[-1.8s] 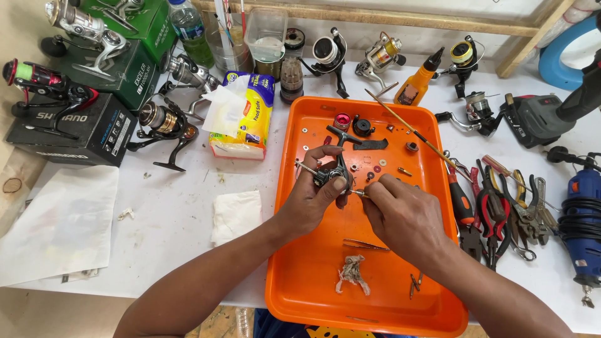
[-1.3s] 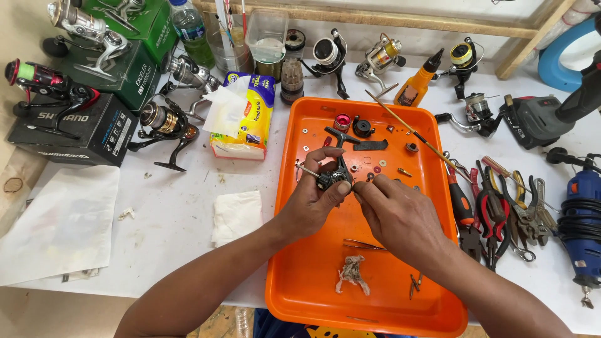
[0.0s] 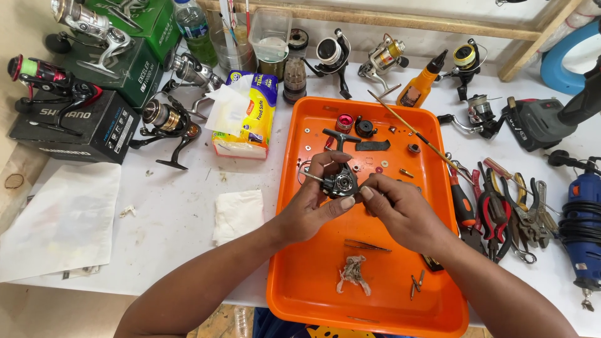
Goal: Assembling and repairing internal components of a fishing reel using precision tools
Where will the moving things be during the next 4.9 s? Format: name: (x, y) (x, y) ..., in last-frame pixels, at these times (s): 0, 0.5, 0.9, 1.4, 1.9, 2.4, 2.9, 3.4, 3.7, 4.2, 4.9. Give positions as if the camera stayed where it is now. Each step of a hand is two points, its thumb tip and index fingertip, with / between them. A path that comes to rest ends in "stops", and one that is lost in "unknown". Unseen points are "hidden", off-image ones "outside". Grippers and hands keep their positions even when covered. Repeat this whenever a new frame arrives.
dark fishing reel body: (341, 181) (342, 181) (341, 176) (336, 172) (325, 159) (318, 154) (326, 160) (342, 172) (347, 178) (350, 181) (357, 182)
black and orange precision screwdriver: hidden (386, 197) (385, 207) (420, 174) (378, 211) (299, 245) (337, 224) (385, 198) (384, 195) (384, 191) (398, 189)
left hand: (348, 201)/(346, 160) (347, 201)/(345, 160) (351, 194)/(347, 154) (344, 186)/(347, 159) (329, 174)/(324, 142) (320, 164)/(319, 127) (331, 170)/(337, 134) (333, 178)/(353, 146) (341, 190)/(355, 148) (343, 198)/(355, 152) (352, 196)/(361, 170)
right hand: (367, 188)/(360, 201) (361, 195)/(359, 194) (362, 195)/(363, 190) (420, 175)/(422, 171) (370, 214)/(365, 206) (298, 240)/(296, 232) (353, 199)/(335, 197) (358, 198)/(369, 172) (357, 195)/(355, 185) (359, 195)/(354, 185) (370, 188)/(371, 178)

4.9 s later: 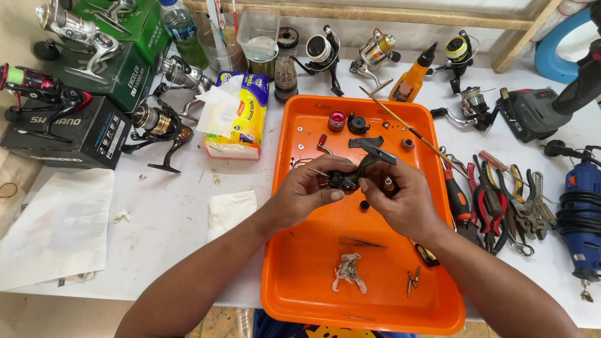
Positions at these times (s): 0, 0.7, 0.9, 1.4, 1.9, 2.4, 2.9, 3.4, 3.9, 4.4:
dark fishing reel body: (347, 180) (350, 183) (351, 187) (340, 175) (355, 188) (363, 190) (348, 185) (334, 170) stops
black and orange precision screwdriver: (389, 186) (390, 191) (395, 189) (397, 187) (407, 167) (389, 165) (375, 169) (372, 190) stops
left hand: (343, 194)/(351, 168) (347, 198)/(346, 173) (350, 202)/(349, 176) (328, 173)/(328, 133) (338, 180)/(359, 164) (354, 211)/(355, 160) (348, 206)/(360, 166) (345, 192)/(341, 148) stops
right hand: (361, 185)/(361, 175) (367, 187)/(371, 187) (376, 179)/(376, 183) (370, 175)/(403, 140) (386, 151)/(379, 150) (366, 156)/(361, 165) (370, 174)/(371, 153) (361, 191)/(351, 175) stops

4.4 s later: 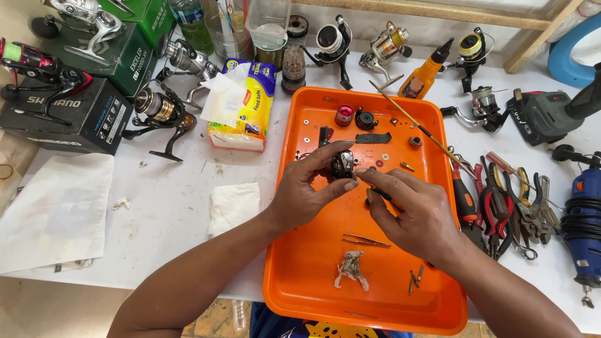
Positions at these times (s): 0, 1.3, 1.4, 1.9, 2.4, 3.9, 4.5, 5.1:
dark fishing reel body: (343, 164) (341, 162) (339, 160) (349, 175) (340, 167) (354, 187) (352, 213) (343, 224)
black and orange precision screwdriver: (380, 192) (377, 188) (379, 192) (390, 181) (401, 176) (421, 174) (427, 192) (410, 201)
black and chrome reel cover: hidden hidden hidden hidden (382, 151) (406, 152) (406, 171) (380, 180)
left hand: (354, 185)/(349, 143) (356, 178)/(345, 135) (353, 176)/(342, 135) (362, 187)/(366, 153) (348, 183)/(330, 131) (356, 205)/(360, 159) (349, 230)/(358, 203) (353, 198)/(359, 176)
right hand: (373, 188)/(362, 174) (368, 191)/(362, 172) (372, 193)/(367, 177) (370, 181)/(371, 174) (393, 154)/(382, 161) (415, 155)/(395, 157) (415, 172)/(390, 172) (390, 181)/(377, 188)

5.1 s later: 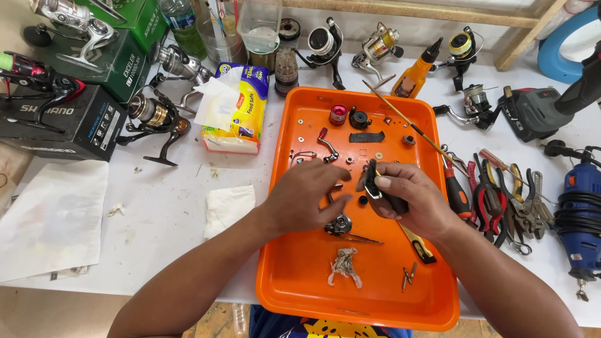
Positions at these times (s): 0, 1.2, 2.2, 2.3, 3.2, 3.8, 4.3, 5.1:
black and orange precision screwdriver: (395, 200) (366, 206) (389, 232) stops
black and chrome reel cover: (372, 180) (317, 149) (338, 185) (338, 187) (342, 194) (346, 190) (349, 194) (350, 186)
crumpled dirty tissue: (344, 266) (344, 266) (339, 274) (348, 236) (354, 201) (359, 191) (367, 199) (382, 171)
left hand: (347, 198)/(352, 177) (326, 172)/(309, 124) (342, 212)/(342, 167) (342, 213)/(344, 167) (352, 209)/(357, 176) (355, 208)/(358, 169) (360, 209)/(364, 176) (356, 205)/(357, 163)
right hand: (382, 180)/(369, 188) (366, 210)/(369, 199) (347, 269)/(346, 266) (362, 241)/(356, 235) (355, 200)/(364, 190) (360, 187)/(361, 178) (361, 198)/(357, 195) (381, 171)/(384, 156)

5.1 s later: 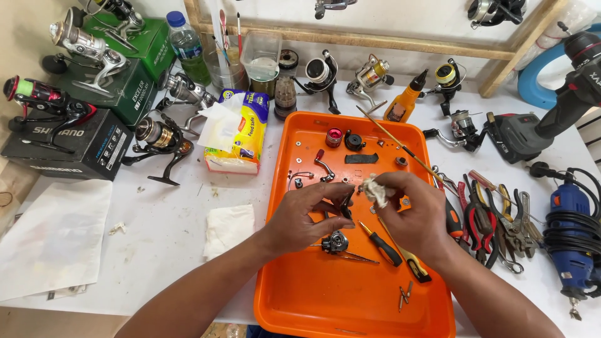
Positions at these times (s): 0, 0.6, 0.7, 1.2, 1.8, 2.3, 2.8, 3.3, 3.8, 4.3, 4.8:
black and chrome reel cover: (346, 206) (350, 211) (350, 214) (346, 213) (344, 192) (343, 192) (344, 210) stops
crumpled dirty tissue: (375, 192) (366, 197) (368, 200) (360, 198) (350, 207) (351, 207) (354, 200) (358, 208) (351, 207) stops
left hand: (352, 224)/(351, 184) (353, 225)/(354, 189) (354, 228)/(355, 193) (342, 216)/(349, 184) (340, 199)/(343, 180) (339, 198)/(344, 182) (341, 208)/(341, 177) (342, 209)/(344, 178) (345, 215)/(346, 182) (345, 211)/(343, 177) (344, 211)/(341, 175)
right hand: (375, 191)/(377, 177) (355, 203)/(355, 187) (358, 201)/(357, 189) (355, 206)/(356, 194) (338, 206)/(340, 194) (344, 209)/(347, 201) (353, 202)/(345, 190) (349, 210)/(348, 202) (350, 205)/(347, 204) (347, 203)/(344, 199) (347, 202)/(341, 200)

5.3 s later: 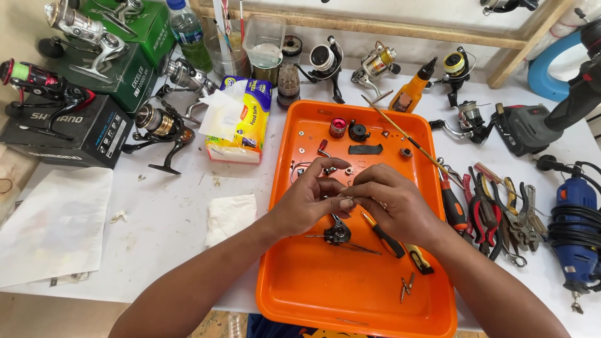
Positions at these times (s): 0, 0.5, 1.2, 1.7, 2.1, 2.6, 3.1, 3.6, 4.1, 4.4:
black and chrome reel cover: hidden hidden (354, 189) (352, 189) (349, 186) (346, 179) (346, 196) (349, 203) (342, 199) (355, 189)
crumpled dirty tissue: (349, 196) (344, 192) (367, 189) (363, 183) (366, 186) (361, 190) (362, 190) (360, 195) (354, 193) (365, 174)
left hand: (348, 203)/(347, 166) (347, 201)/(348, 166) (345, 197)/(341, 163) (347, 194)/(351, 184) (349, 196)/(339, 171) (344, 191)/(344, 184) (346, 198)/(351, 191) (351, 203)/(356, 201) (345, 198)/(347, 197) (348, 195)/(352, 188)
right hand: (352, 194)/(345, 194) (351, 194)/(347, 192) (357, 190)/(365, 184) (363, 179)/(355, 181) (361, 192)/(354, 189) (354, 196)/(350, 190) (351, 195)/(353, 171) (365, 190)/(358, 198) (355, 191)/(353, 181) (373, 169)/(367, 169)

